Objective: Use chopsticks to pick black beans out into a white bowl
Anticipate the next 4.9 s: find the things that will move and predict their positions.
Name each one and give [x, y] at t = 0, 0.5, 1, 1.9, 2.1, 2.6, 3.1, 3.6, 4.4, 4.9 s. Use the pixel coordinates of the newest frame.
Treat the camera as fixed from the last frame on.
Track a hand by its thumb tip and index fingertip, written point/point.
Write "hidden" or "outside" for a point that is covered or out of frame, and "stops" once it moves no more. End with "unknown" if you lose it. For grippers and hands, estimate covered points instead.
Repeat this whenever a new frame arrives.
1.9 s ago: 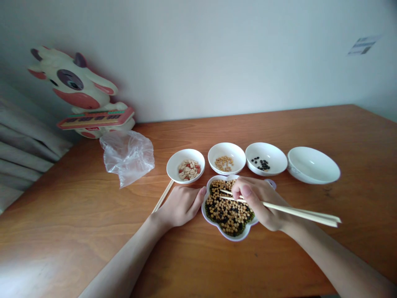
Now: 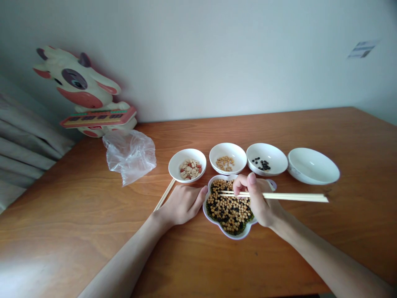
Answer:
pair of wooden chopsticks: [269, 195] [279, 194] [273, 188] [260, 202] [260, 203] [261, 207] [261, 207] [264, 210] [260, 214] [262, 214]
right hand: [249, 177]/[239, 199] [257, 174]/[245, 197] [243, 175]/[245, 194] [235, 184]/[234, 203] [234, 186]/[232, 203] [234, 189]/[233, 204] [238, 190]/[231, 206] [241, 195]/[234, 209] [231, 197]/[229, 209] [237, 197]/[233, 209]

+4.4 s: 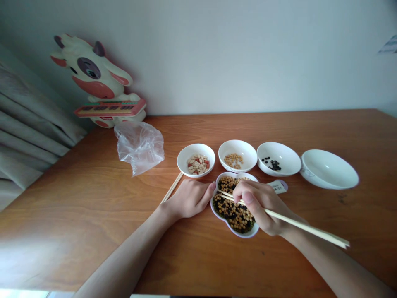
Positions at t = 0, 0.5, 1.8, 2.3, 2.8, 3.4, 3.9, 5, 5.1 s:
pair of wooden chopsticks: [273, 214] [275, 214] [343, 183] [354, 176] [317, 208] [313, 219] [320, 210] [321, 222] [322, 220]
right hand: [242, 194]/[239, 206] [249, 195]/[243, 207] [391, 178]/[308, 176] [372, 153]/[316, 167] [284, 191]/[277, 215] [288, 202]/[271, 219] [307, 192]/[277, 216] [297, 204]/[274, 222] [301, 201]/[276, 221]

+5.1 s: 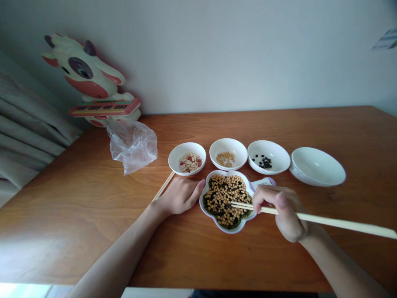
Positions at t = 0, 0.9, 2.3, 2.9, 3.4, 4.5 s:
pair of wooden chopsticks: [300, 216] [271, 165] [248, 177] [342, 124] [274, 179] [261, 181]
right hand: [281, 198]/[260, 217] [231, 170]/[244, 184] [223, 169]/[238, 194] [306, 109]/[288, 142] [234, 180]/[256, 201] [226, 182]/[253, 200]

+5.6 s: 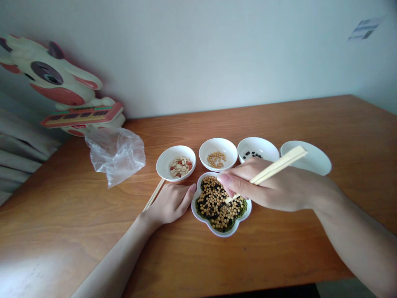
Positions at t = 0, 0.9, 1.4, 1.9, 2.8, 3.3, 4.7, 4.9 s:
pair of wooden chopsticks: [264, 175] [248, 188] [305, 146] [321, 127] [291, 177] [267, 181] [270, 194] [267, 193]
right hand: [223, 183]/[238, 198] [211, 190]/[237, 207] [249, 146]/[254, 180] [302, 105]/[278, 143] [288, 155]/[259, 184] [260, 167]/[239, 191] [258, 181]/[243, 213] [251, 182]/[241, 213]

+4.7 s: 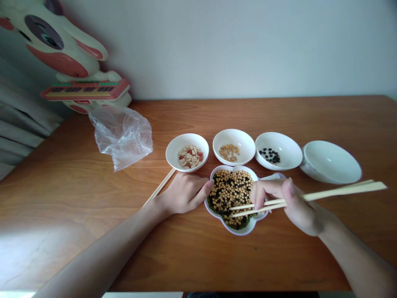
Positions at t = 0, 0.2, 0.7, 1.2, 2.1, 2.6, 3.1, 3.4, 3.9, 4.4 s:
pair of wooden chopsticks: [301, 199] [297, 198] [329, 189] [338, 176] [298, 197] [299, 201] [297, 203] [300, 201] [299, 200] [297, 199]
right hand: [289, 183]/[260, 214] [281, 183]/[258, 214] [353, 158]/[291, 198] [392, 147]/[308, 174] [281, 178]/[259, 195] [279, 181]/[259, 196] [276, 185]/[258, 198] [280, 182]/[259, 199] [280, 180]/[258, 197] [270, 178]/[258, 194]

